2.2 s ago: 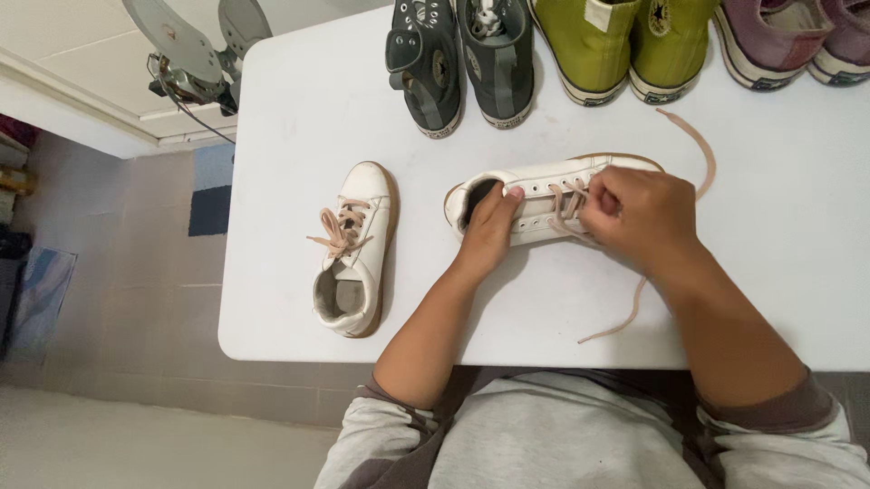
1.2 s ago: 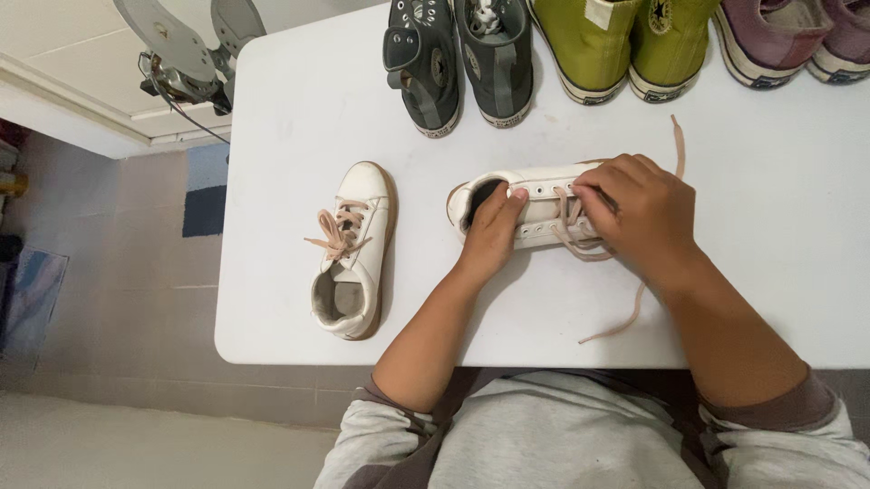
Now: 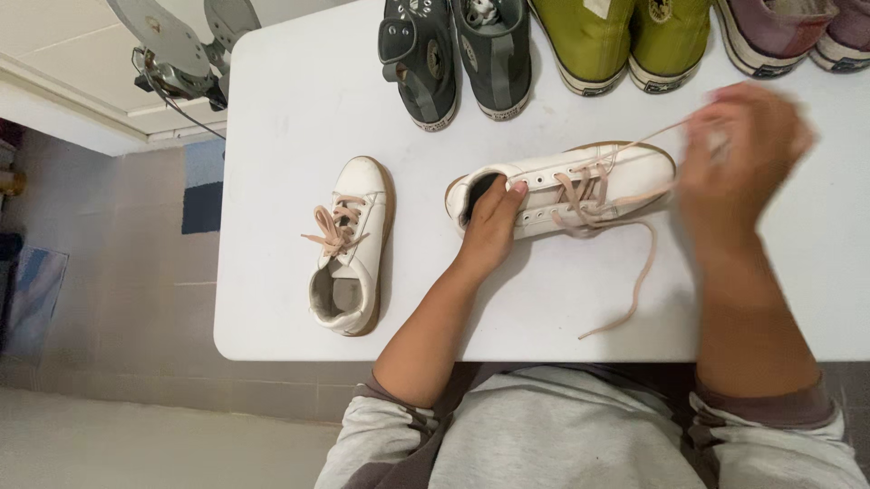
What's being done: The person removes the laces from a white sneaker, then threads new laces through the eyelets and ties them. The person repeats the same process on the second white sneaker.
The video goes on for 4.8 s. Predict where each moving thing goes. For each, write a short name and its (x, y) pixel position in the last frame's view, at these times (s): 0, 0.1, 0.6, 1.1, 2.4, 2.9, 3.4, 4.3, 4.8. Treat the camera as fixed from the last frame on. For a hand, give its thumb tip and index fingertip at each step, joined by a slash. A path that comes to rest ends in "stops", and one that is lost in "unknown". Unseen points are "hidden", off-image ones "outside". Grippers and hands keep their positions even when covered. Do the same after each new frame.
pale pink shoelace: (595, 201) (600, 202) (574, 210) (598, 203) (596, 202) (600, 204) (612, 222) (575, 210) (600, 212)
left hand: (520, 184)/(530, 188) (521, 183)/(530, 187) (523, 186)/(534, 190) (522, 186)/(532, 193) (530, 206)/(537, 191) (548, 233)/(536, 176) (542, 197)/(542, 181) (531, 189)/(538, 186) (533, 191)/(540, 192)
right hand: (690, 140)/(692, 141) (722, 132)/(726, 129) (576, 182)/(582, 177) (668, 144)/(669, 146) (634, 148)/(638, 160) (663, 138)/(664, 142) (767, 126)/(781, 109) (579, 225)/(592, 209) (612, 161)/(629, 162)

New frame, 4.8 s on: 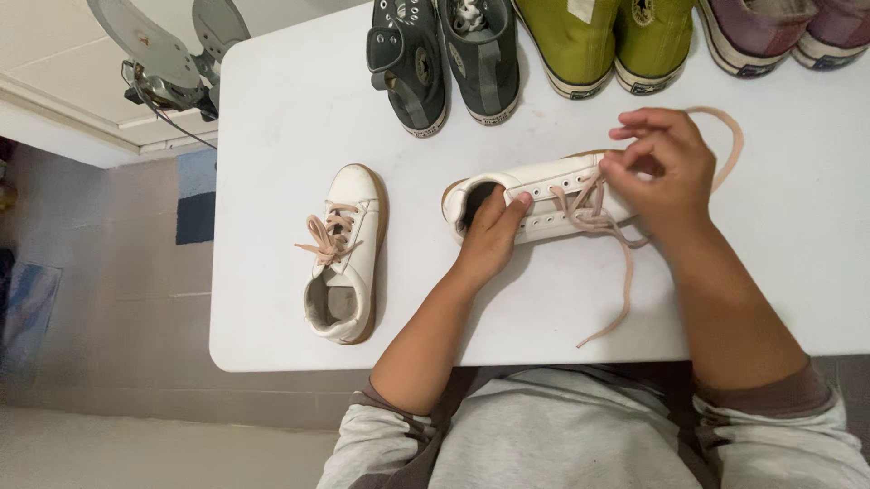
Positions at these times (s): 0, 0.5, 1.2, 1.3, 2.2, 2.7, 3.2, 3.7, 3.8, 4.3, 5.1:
pale pink shoelace: (593, 213) (562, 208) (598, 204) (599, 205) (607, 195) (574, 214) (582, 217) (607, 201) (605, 201) (568, 199) (590, 202)
left hand: (526, 194)/(533, 195) (523, 197)/(532, 196) (529, 195)/(535, 195) (532, 198)/(537, 197) (524, 194)/(532, 194) (532, 199)/(538, 199) (527, 197)/(534, 198) (527, 192)/(531, 194) (528, 194)/(534, 196) (532, 207)/(534, 197) (516, 186)/(520, 177)
right hand: (603, 163)/(619, 163) (567, 229)/(574, 217) (636, 157)/(650, 162) (615, 179)/(624, 174) (671, 160)/(697, 173) (578, 233)/(594, 221) (589, 253)/(608, 245) (650, 192)/(669, 194) (634, 180)/(657, 175) (568, 237)/(581, 225) (621, 271)/(632, 263)

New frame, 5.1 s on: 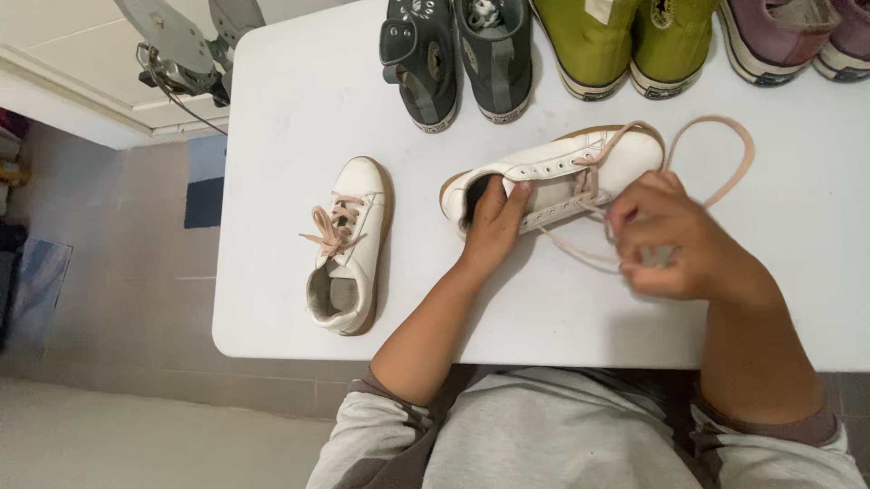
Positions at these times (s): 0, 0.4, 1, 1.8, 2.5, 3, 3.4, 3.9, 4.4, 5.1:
pale pink shoelace: (595, 200) (606, 207) (597, 198) (601, 200) (595, 192) (597, 193) (592, 195) (618, 200) (588, 205) (592, 194)
left hand: (522, 181)/(525, 173) (523, 183)/(524, 171) (523, 184)/(525, 171) (523, 184)/(524, 170) (549, 214)/(527, 177) stops
right hand: (625, 270)/(636, 262) (617, 199)/(630, 191) (594, 189)/(609, 183) (614, 170)/(628, 156) (600, 200)/(609, 191) (600, 205)/(610, 182) (597, 216)/(607, 199) (641, 167)/(654, 170) (580, 232)/(598, 206) (594, 206)/(609, 199)

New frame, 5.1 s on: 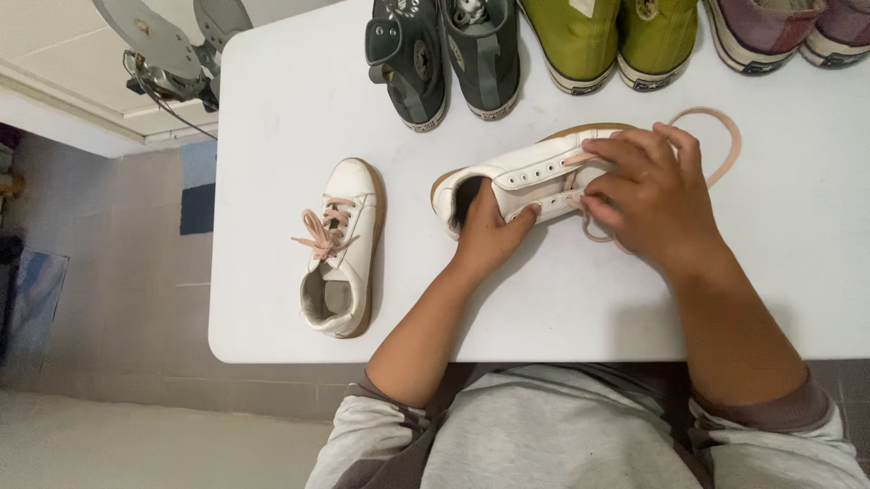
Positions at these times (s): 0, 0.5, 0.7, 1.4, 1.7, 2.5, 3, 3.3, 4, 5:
pale pink shoelace: (582, 190) (619, 186) (608, 195) (583, 205) (578, 201) (599, 192) (576, 206) (608, 187) (574, 198) (623, 190)
right hand: (584, 202)/(598, 195) (674, 148)/(683, 165) (641, 171)/(642, 168) (584, 194)/(597, 192) (575, 207)/(595, 205) (630, 174)/(640, 176) (577, 210)/(594, 204) (672, 164)/(683, 177) (567, 226)/(590, 209) (682, 162)/(689, 175)

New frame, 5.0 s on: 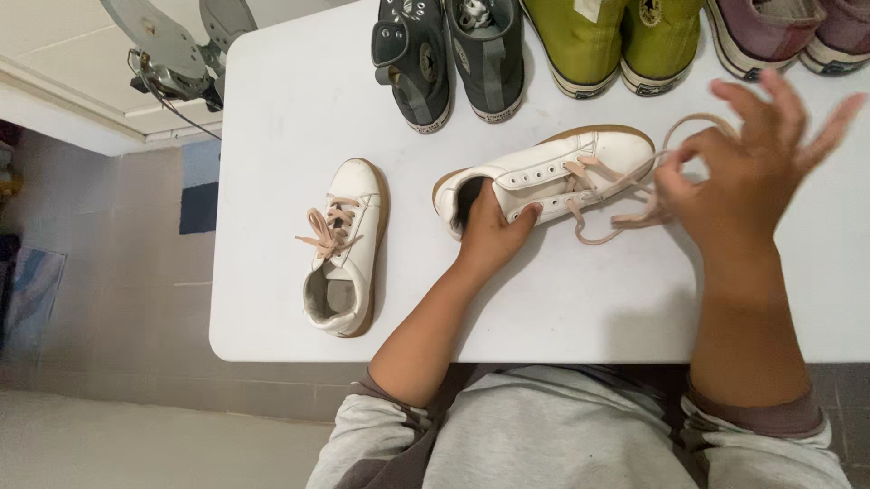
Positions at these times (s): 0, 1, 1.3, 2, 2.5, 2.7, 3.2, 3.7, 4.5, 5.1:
pale pink shoelace: (625, 194) (651, 211) (658, 199) (588, 227) (672, 184) (674, 185) (583, 212) (669, 208) (676, 206) (597, 227)
right hand: (684, 167)/(692, 180) (685, 189)/(704, 204) (704, 173)/(723, 189) (591, 171)/(597, 168) (770, 124)/(763, 121) (748, 135)/(749, 122) (589, 165)/(595, 169) (753, 120)/(754, 108) (750, 109)/(751, 113) (585, 180)/(589, 172)

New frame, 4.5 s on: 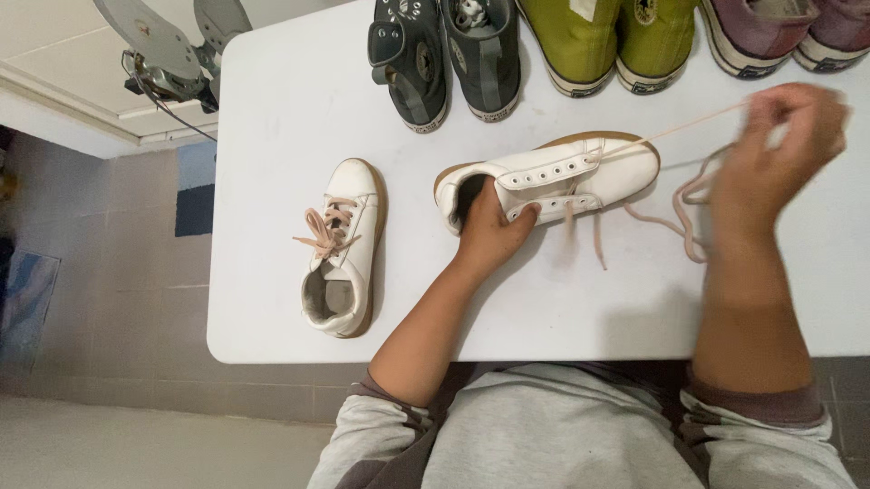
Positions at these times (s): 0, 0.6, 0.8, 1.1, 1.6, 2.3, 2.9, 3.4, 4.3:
white sneaker: (546, 181) (545, 185) (547, 185) (548, 184) (548, 184) (527, 163) (510, 171) (493, 175) (493, 175)
pale pink shoelace: (673, 204) (596, 225) (598, 224) (675, 196) (718, 202) (682, 179) (664, 220) (666, 227) (683, 193)
left hand: (536, 205)/(519, 174) (536, 208)/(521, 177) (536, 208)/(520, 178) (537, 209)/(520, 178) (538, 209)/(521, 175) (516, 187)/(492, 160) (495, 192)/(478, 163) (602, 269)/(616, 259) (546, 203)/(551, 196)
right hand: (745, 107)/(746, 111) (584, 178)/(588, 170) (606, 163)/(611, 167) (764, 118)/(768, 115) (590, 161)/(601, 164) (719, 126)/(719, 125) (669, 142)/(678, 137) (667, 140)/(657, 126) (561, 215)/(562, 205)

